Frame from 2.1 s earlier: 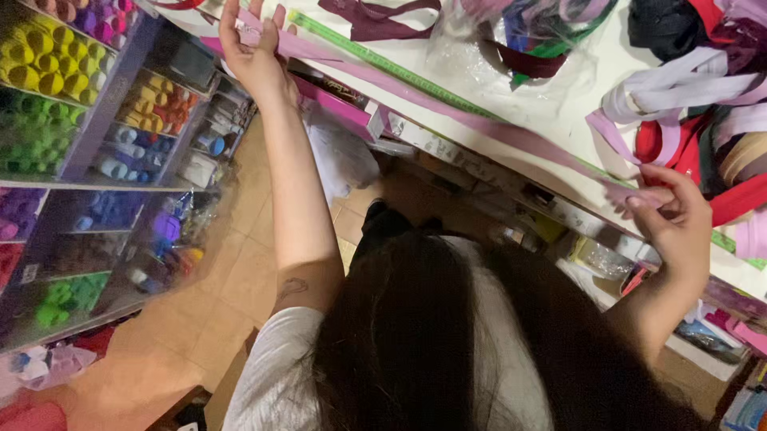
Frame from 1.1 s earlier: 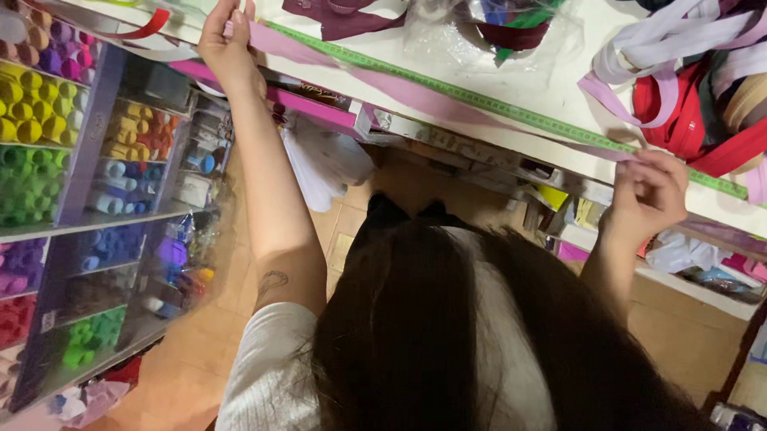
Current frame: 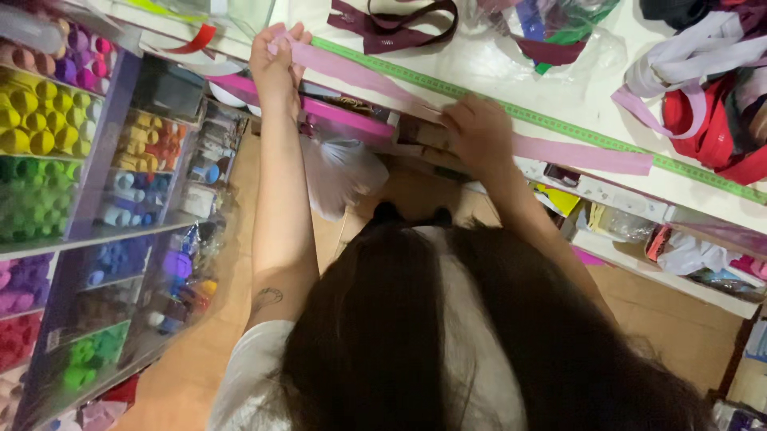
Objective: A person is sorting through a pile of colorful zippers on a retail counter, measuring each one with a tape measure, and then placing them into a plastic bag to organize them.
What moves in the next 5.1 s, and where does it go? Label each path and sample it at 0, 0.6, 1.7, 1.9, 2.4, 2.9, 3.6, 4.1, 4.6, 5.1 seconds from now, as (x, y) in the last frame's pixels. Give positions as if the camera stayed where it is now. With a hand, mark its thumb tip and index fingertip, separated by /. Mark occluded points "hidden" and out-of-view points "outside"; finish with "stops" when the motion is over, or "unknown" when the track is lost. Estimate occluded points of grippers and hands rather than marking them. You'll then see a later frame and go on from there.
pink zipper: (437, 116) (476, 108) (471, 123) (470, 122) (483, 123) (491, 123) (489, 126) (498, 132) (502, 133) (477, 96)
left hand: (284, 40)/(283, 28) (282, 35)/(285, 25) (290, 40)/(301, 18) (298, 39)/(305, 15) (296, 41)/(309, 24) (290, 43)/(302, 24) (285, 43)/(298, 25) (321, 48)/(313, 27) (303, 29)/(312, 28) (321, 28)/(324, 27)
right hand: (443, 113)/(446, 116) (642, 173)/(634, 149) (303, 52)/(308, 52) (301, 44)/(307, 54) (307, 54)/(311, 58) (319, 57)/(319, 57) (314, 59)/(325, 49) (322, 59)/(324, 61) (334, 55)/(342, 67) (346, 54)/(355, 46)

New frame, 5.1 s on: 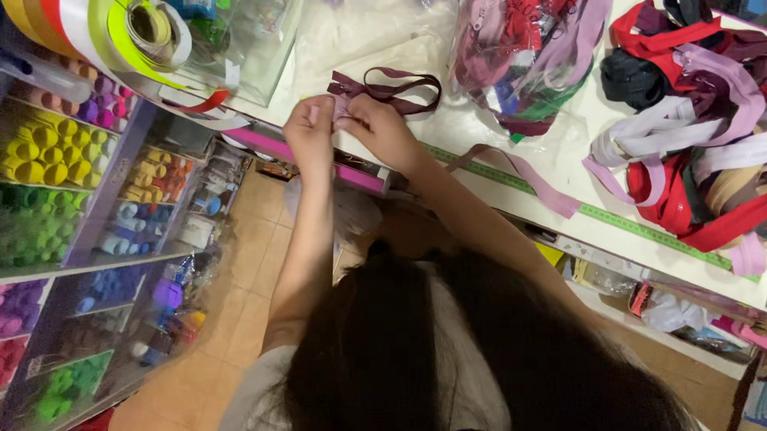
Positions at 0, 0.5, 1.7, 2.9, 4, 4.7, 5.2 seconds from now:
pink zipper: (458, 163) (460, 165) (439, 155) (446, 172) (466, 182) (476, 181) (454, 170)
left hand: (322, 99)/(325, 98) (315, 93)/(318, 95) (305, 83)/(283, 66) (346, 131)/(348, 131) (301, 110)/(300, 118) (309, 114)/(311, 110) unknown
right hand: (341, 123)/(351, 116) (341, 114)/(351, 120) (550, 185)/(552, 197) (551, 225)/(556, 216) (610, 241)/(618, 238) (627, 251)/(635, 233) (615, 251)/(636, 237)

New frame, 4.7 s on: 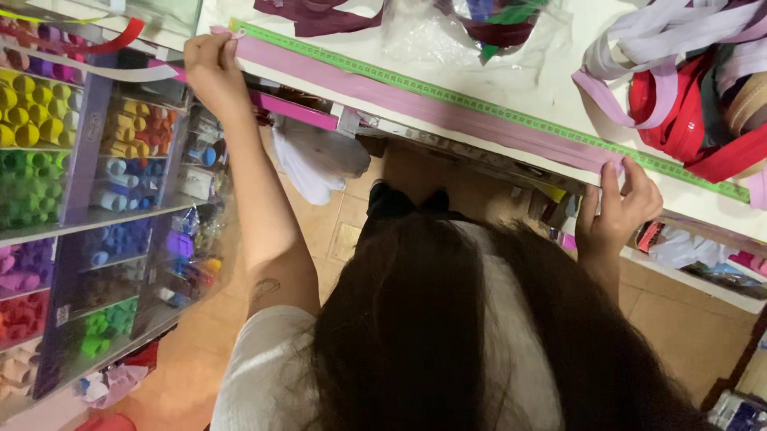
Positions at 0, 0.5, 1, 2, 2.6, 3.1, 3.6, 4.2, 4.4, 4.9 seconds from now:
pink zipper: (422, 109) (398, 96) (410, 100) (386, 79) (377, 91) (436, 80) outside outside outside hidden
clear plastic bag of colorful zippers: (473, 24) (473, 24) (473, 24) (473, 24) (473, 24) (473, 24) outside outside outside outside
right hand: (598, 184)/(610, 161) (592, 183)/(616, 165) (599, 180)/(625, 163) (400, 87)/(406, 85) (384, 122)/(387, 74) (444, 88)/(460, 85) outside outside outside outside

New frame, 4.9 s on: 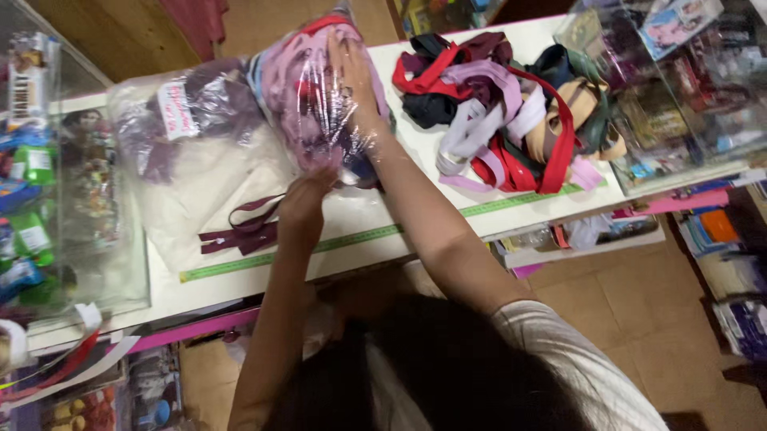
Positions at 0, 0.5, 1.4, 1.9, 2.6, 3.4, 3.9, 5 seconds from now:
red zipper: (429, 79) (429, 79) (472, 54) (484, 94) (386, 191) (387, 257) (357, 257) (388, 237)
left hand: (324, 184)/(334, 174) (391, 216)/(389, 196) (464, 159)/(461, 129) (444, 163)/(445, 155) (250, 343)/(214, 306) (351, 253)/(356, 243) (185, 299)/(187, 288) (212, 301)/(199, 293)
right hand: (302, 82)/(332, 23) (477, 138)/(465, 140) (487, 54)/(489, 40) (528, 78)/(531, 24) (493, 89)/(511, 47) (383, 272)/(373, 209) (491, 229)/(502, 234) (210, 295)/(227, 302)

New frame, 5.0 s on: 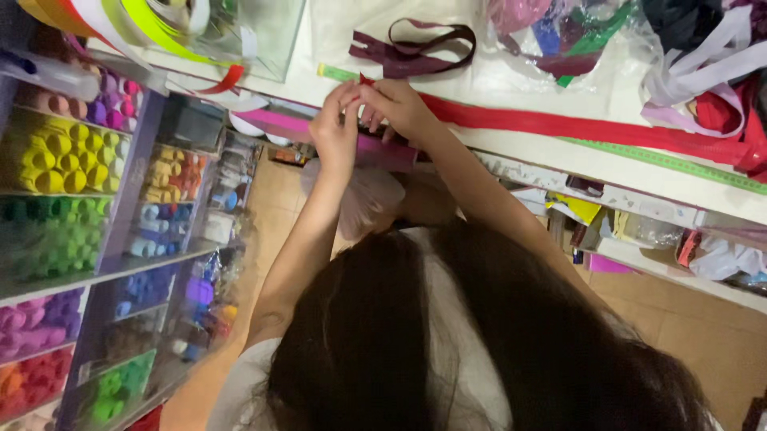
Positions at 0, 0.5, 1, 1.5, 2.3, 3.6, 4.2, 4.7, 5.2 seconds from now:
red zipper: (557, 126) (548, 126) (559, 130) (573, 137) (551, 124) (498, 114) (504, 100) (520, 115) (521, 119)
left hand: (355, 98)/(350, 81) (351, 88)/(345, 72) (355, 75)/(362, 72) (379, 70)/(385, 82) (346, 66)/(351, 92) (322, 58)/(316, 73) (601, 139)/(610, 126) (615, 128)/(620, 119) (406, 94)/(409, 96)
right hand: (359, 89)/(364, 108) (360, 101)/(359, 91) (378, 97)/(378, 105) (394, 97)/(398, 105) (368, 93)/(368, 101) (621, 135)/(609, 137) (611, 117)/(612, 123) (626, 127)/(622, 125) (618, 138)/(621, 136)

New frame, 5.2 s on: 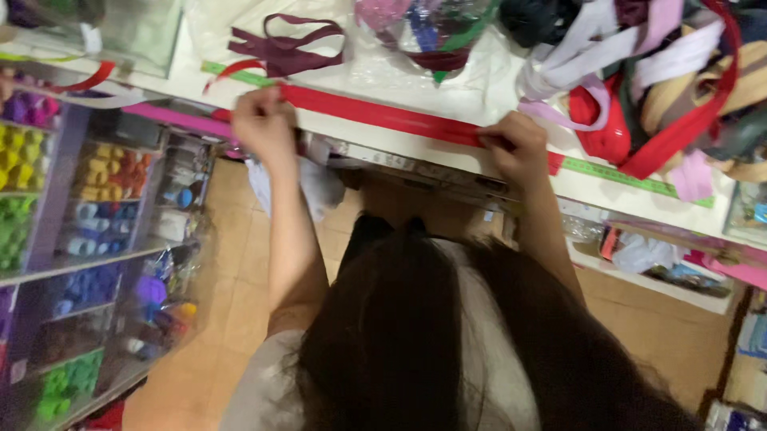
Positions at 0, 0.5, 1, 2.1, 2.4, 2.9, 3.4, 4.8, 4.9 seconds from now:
red zipper: (383, 116) (371, 120) (378, 118) (381, 127) (365, 127) (374, 121) (362, 120) (420, 118) (416, 111)
left hand: (271, 92)/(273, 93) (194, 64)/(189, 68) (214, 68)/(186, 58) (216, 82)/(206, 77) (222, 81)/(192, 67) (404, 157)/(406, 117) (414, 137)/(418, 128) (437, 105)/(425, 73) (422, 86)/(416, 64)
right hand: (479, 135)/(477, 133) (476, 145)/(477, 139) (531, 182)/(539, 163) (552, 193)/(558, 178) (526, 198)/(519, 178) (474, 287)/(455, 282) (407, 153)/(404, 138) (409, 118)/(426, 110) (410, 106)/(446, 81)

